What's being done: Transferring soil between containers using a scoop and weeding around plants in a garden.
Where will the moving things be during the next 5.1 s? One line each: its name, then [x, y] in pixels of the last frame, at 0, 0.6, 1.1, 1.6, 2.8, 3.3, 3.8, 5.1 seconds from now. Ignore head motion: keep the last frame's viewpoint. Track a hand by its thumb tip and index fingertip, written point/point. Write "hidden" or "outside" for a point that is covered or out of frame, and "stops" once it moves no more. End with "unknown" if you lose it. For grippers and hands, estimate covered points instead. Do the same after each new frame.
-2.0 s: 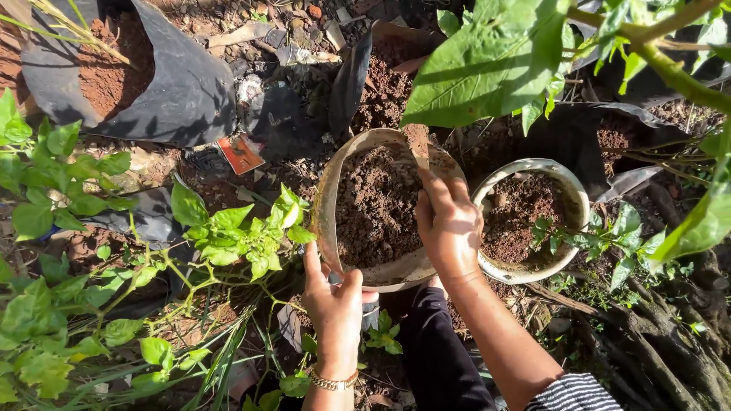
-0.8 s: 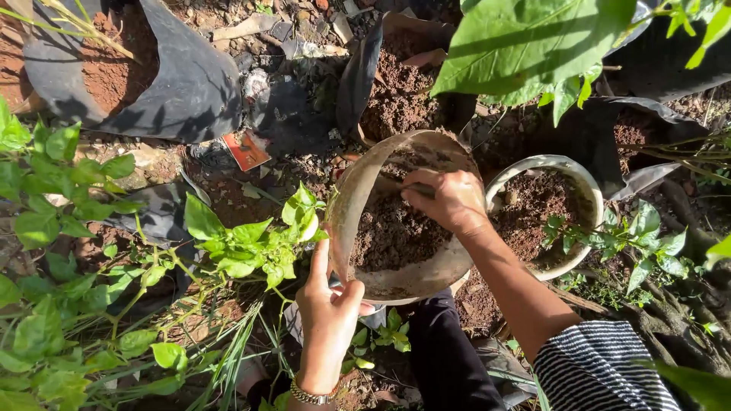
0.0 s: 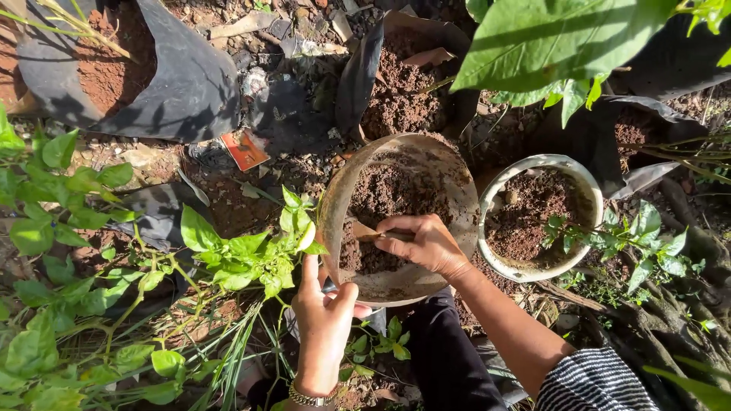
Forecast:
cut-open plastic jug with red handle: [399, 219] [395, 214] [397, 191] [395, 197] [390, 230] [392, 234] [401, 240] [376, 202]
small rusty trowel: [371, 233] [461, 151] [415, 142] [453, 181] [396, 213] [372, 229] [376, 239] hidden
left hand: [352, 284]/[309, 248] [352, 276]/[337, 261] [364, 260]/[316, 229] [361, 266]/[313, 218] [350, 305]/[309, 256] [348, 307]/[309, 258] [352, 307]/[309, 261] [357, 258]/[308, 229]
right hand: [378, 244]/[375, 231] [474, 173]/[470, 166] [422, 194]/[420, 172] [467, 198]/[460, 183] [397, 227]/[392, 208] [373, 243]/[369, 225] [393, 254]/[382, 237] [411, 187]/[405, 140]

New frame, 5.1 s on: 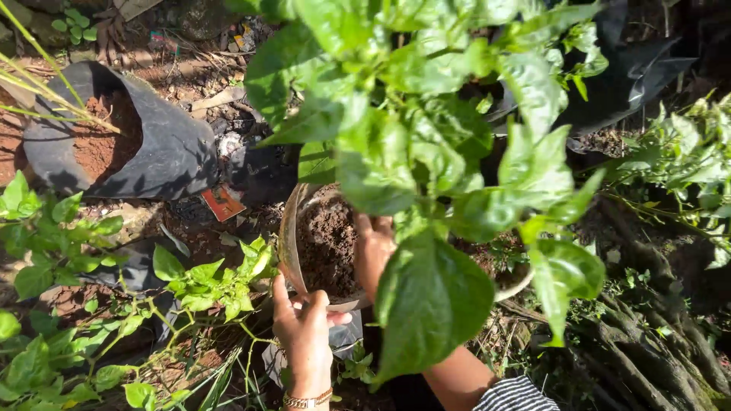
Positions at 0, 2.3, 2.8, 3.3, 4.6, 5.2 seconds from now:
cut-open plastic jug with red handle: [337, 242] hidden hidden outside [679, 252] [699, 241]
small rusty trowel: hidden outside outside outside [676, 313] [682, 315]
right hand: [365, 226]/[357, 189] outside outside outside [663, 313]/[664, 308] [647, 322]/[659, 310]

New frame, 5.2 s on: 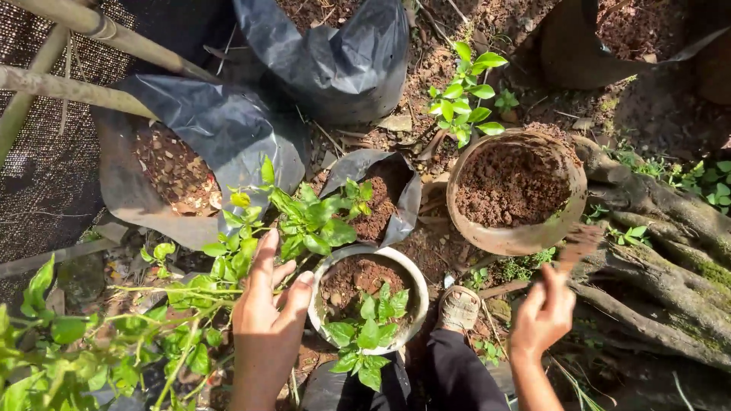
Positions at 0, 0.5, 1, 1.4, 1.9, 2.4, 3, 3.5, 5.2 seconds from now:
small rusty trowel: [573, 253] [470, 217] [384, 187] [491, 215] [501, 201] [482, 204] [459, 206] [465, 214] [454, 264]
left hand: [305, 277]/[269, 229] [300, 288]/[268, 237] [302, 293]/[267, 232] [301, 289]/[269, 235] [304, 282]/[266, 234] [296, 306]/[258, 249] [299, 300]/[257, 247] [306, 287]/[264, 238] [277, 290]/[250, 250]
right hand: [539, 283]/[541, 266] [427, 237]/[429, 211] [396, 205]/[396, 195] [507, 235]/[504, 220] [514, 207]/[514, 213] [488, 210]/[482, 207] [460, 212]/[462, 201] [462, 224]/[469, 214] [452, 266]/[459, 256]

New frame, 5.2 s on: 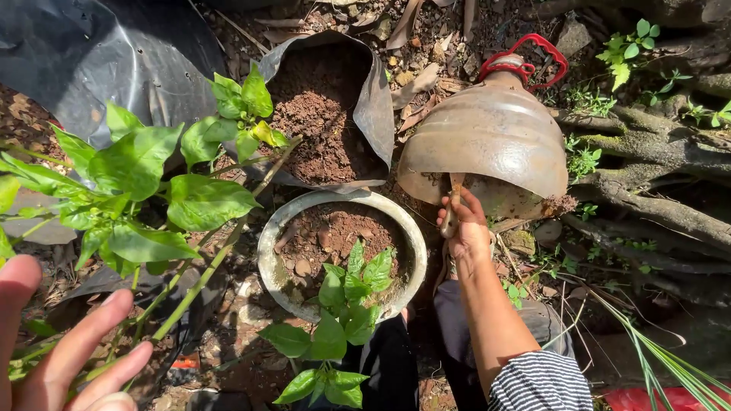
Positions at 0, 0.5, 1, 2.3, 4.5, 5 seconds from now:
small rusty trowel: [455, 201] [454, 177] [456, 188] [345, 143] [463, 158] [467, 121]
right hand: [452, 204]/[460, 189] [453, 172]/[458, 166] [455, 183]/[463, 168] [372, 195]/[362, 157] [460, 159]/[470, 153] [466, 124]/[463, 123]

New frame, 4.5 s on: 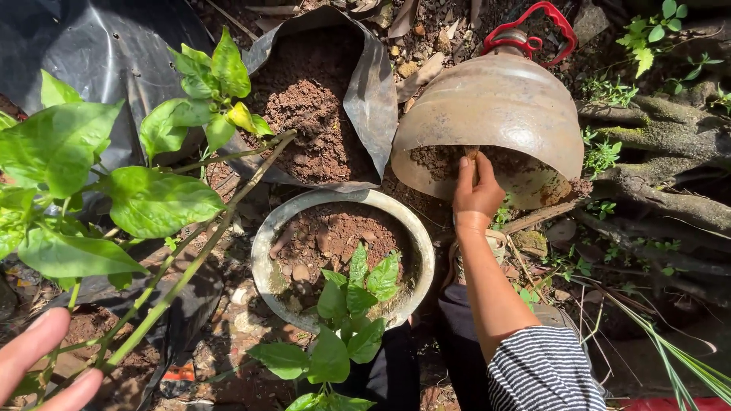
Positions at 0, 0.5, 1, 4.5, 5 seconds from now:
small rusty trowel: [471, 158] [475, 118] [480, 145] [464, 104] [455, 100]
right hand: [467, 159]/[478, 152] [475, 121]/[471, 120] [477, 149]/[474, 147] [466, 114]/[464, 113] [462, 105]/[460, 105]

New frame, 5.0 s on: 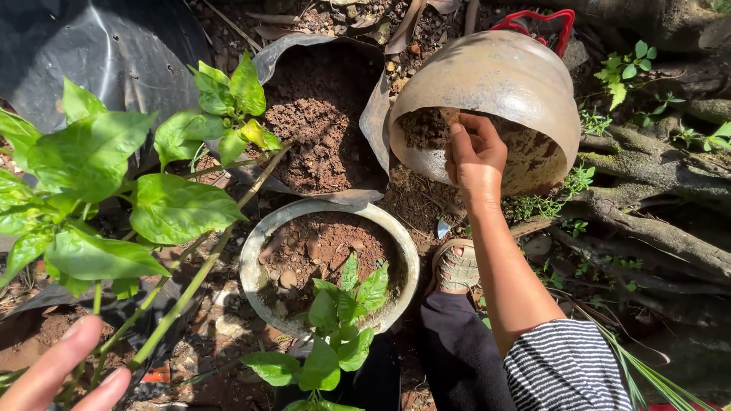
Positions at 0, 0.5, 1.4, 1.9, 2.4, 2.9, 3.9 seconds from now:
small rusty trowel: [451, 121] [459, 163] [373, 147] [388, 159] [452, 226] [407, 241] [418, 267]
right hand: [457, 127]/[455, 125] [462, 175]/[460, 169] [382, 200]/[378, 156] [393, 201]/[389, 163] [462, 262]/[462, 233] [448, 254]/[406, 243] [448, 269]/[443, 271]

